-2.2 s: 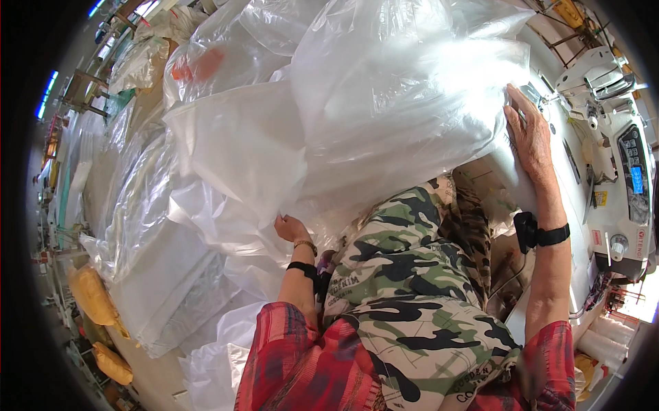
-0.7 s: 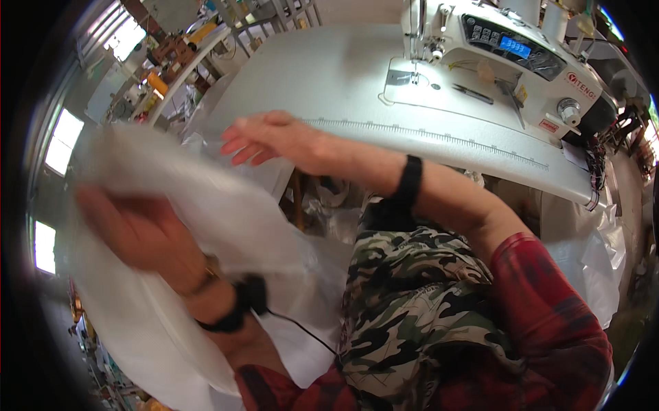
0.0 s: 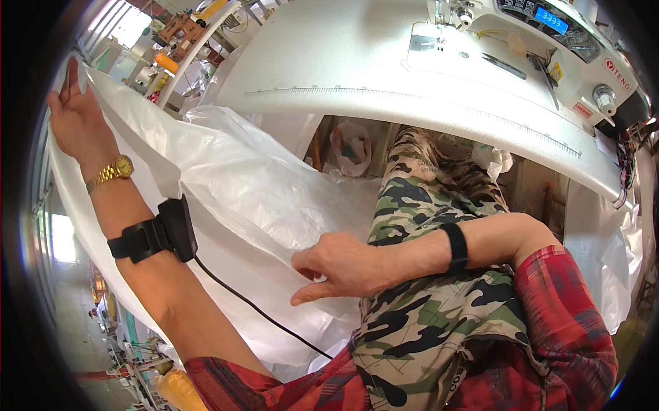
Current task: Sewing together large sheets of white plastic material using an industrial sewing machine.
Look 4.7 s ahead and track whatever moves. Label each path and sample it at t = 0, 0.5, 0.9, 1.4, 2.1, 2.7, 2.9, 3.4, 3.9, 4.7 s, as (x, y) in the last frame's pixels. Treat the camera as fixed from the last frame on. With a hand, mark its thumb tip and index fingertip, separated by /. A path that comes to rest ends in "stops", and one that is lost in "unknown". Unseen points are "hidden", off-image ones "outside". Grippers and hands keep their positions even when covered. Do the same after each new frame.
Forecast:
white plastic sack with clear liner: (237, 241) (278, 206) (273, 206) (280, 214) (292, 191) (337, 184) (367, 170) (395, 175) (397, 178) (373, 122)
right hand: (297, 287)/(309, 271) (233, 83)/(255, 94) (255, 135)/(285, 123) (318, 139)/(334, 145) (358, 150)/(363, 144) (444, 169)/(430, 161) (464, 161)/(450, 155) (470, 157)/(458, 169) (487, 157)/(479, 164) (483, 183)/(489, 179)

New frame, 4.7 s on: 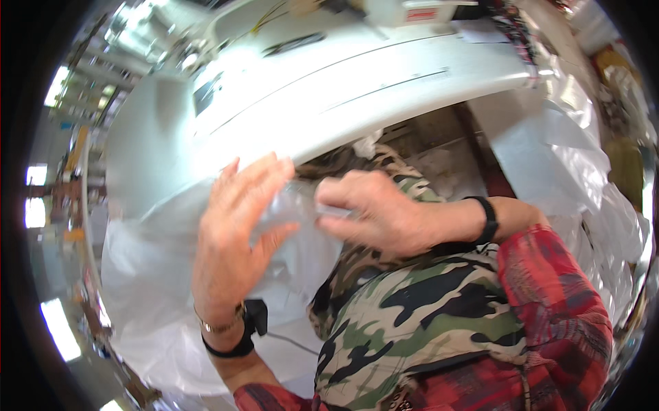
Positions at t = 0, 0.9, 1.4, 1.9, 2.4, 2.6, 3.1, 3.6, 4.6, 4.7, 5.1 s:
white plastic sack with clear liner: (180, 283) (356, 288) (358, 314) (328, 336) (197, 382) (178, 375) (171, 379) (268, 383) (266, 396) stops
white woven plastic sheet: (551, 159) (577, 142) (549, 130) (614, 147) (573, 303) (482, 268) (422, 287) (149, 303) (253, 310) (223, 302) (214, 305)
left hand: (278, 218)/(277, 171) (297, 217)/(273, 217) (305, 219)/(279, 220) (279, 235)/(282, 226) (310, 169)/(316, 142) (269, 200)/(268, 176) (229, 206)/(223, 184) (188, 238)/(178, 220) (204, 351)/(187, 342) (220, 365)/(205, 359) (210, 375)/(209, 376)
right hand: (323, 224)/(330, 210) (538, 118)/(542, 118) (587, 126)/(583, 129) unknown

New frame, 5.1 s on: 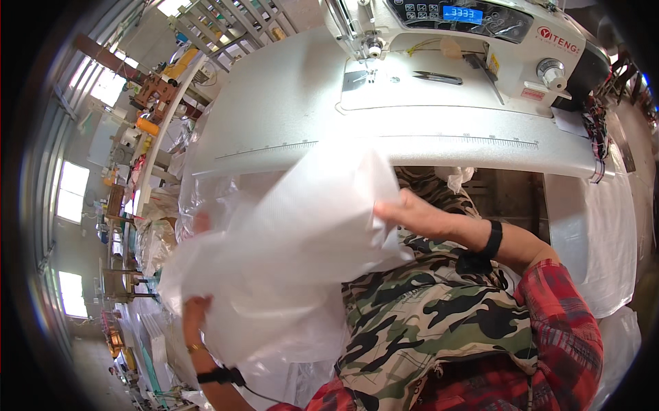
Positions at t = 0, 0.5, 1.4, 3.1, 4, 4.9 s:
white plastic sack with clear liner: (273, 327) (261, 294) (263, 234) (253, 257) (304, 234) (321, 211)
white woven plastic sheet: (304, 226) (317, 153) (270, 109) (261, 139) (203, 139) (202, 150)
left hand: (208, 306)/(205, 306) (98, 263)/(101, 259) (440, 96)/(409, 104) (422, 139)/(412, 136) (377, 117)/(367, 79) (332, 68)/(312, 82)
right hand: (372, 211)/(365, 225) (426, 148)/(417, 153) (442, 124)/(437, 124) (427, 145)/(428, 154) (432, 141)/(438, 143) (382, 212)/(401, 199)

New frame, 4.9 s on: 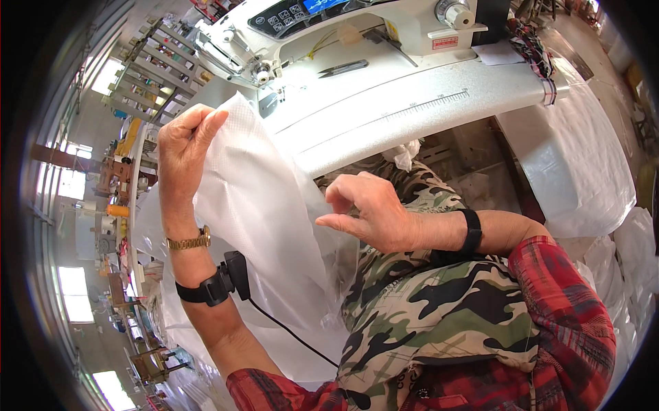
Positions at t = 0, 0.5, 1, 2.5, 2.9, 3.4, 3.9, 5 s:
white plastic sack with clear liner: (263, 241) (259, 230) (256, 231) (273, 254) (237, 277) (236, 281) (235, 287) (217, 273)
white woven plastic sheet: (149, 226) (149, 221) hidden (158, 226) (179, 218) (170, 218) (173, 223) (160, 210)
left hand: (223, 112)/(216, 130) (222, 104)/(219, 118) (203, 107)/(204, 121) (248, 150)/(244, 168) (290, 153)/(291, 168) (304, 142)/(303, 163) (312, 137)/(312, 157) (282, 83)/(284, 96)
right hand: (323, 221)/(337, 202) (311, 230)/(319, 239) (299, 233)/(307, 223) (317, 228)/(332, 230) (314, 175)/(319, 166) (327, 172)/(324, 152) (349, 178)/(333, 140) (292, 98)/(295, 94)

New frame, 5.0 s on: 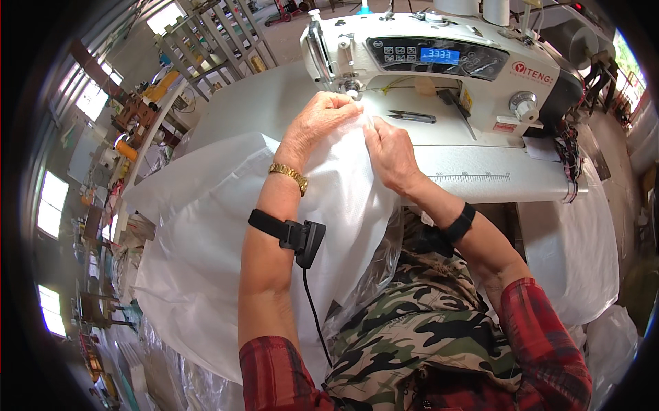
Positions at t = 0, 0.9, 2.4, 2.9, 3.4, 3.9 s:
white plastic sack with clear liner: (227, 262) (237, 263) (238, 248) (247, 231) (249, 220) (248, 221)
white woven plastic sheet: (191, 175) (175, 207) hidden hidden hidden hidden
left hand: (361, 108)/(356, 120) (355, 125)/(348, 129) (349, 158)/(345, 138) (346, 157)/(343, 139) (344, 153)/(342, 136) (344, 146)/(345, 132)
right hand: (365, 127)/(366, 123) (369, 147)/(370, 138) (348, 141)/(350, 133) (349, 144)/(352, 137) (350, 144)/(354, 139) (354, 111)/(355, 106)

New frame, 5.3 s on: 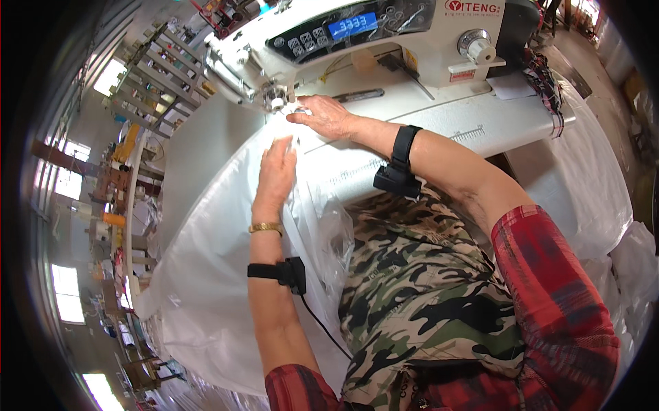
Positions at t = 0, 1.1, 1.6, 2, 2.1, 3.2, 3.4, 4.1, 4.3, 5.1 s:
white plastic sack with clear liner: (232, 267) (251, 250) (252, 252) (261, 256) (266, 266) (254, 279) (255, 284) (253, 281) stops
white woven plastic sheet: hidden hidden hidden (387, 219) (388, 223) (371, 218) stops
left hand: (291, 153)/(290, 138) (231, 192)/(218, 176) (230, 194)/(218, 181) (229, 203)/(219, 191) (233, 215)/(222, 203) (330, 274)/(322, 261) (333, 272)/(322, 259) (308, 260)/(307, 265) (314, 259)/(312, 265) (317, 259)/(316, 262)
right hand: (290, 115)/(294, 107) (329, 224)/(331, 226) (326, 252)/(334, 255) (406, 243)/(412, 252) (408, 237)/(418, 240) (362, 337)/(351, 329) (349, 289)/(349, 282) (378, 287)/(360, 272) (391, 262)/(377, 254) (392, 261)/(392, 257)

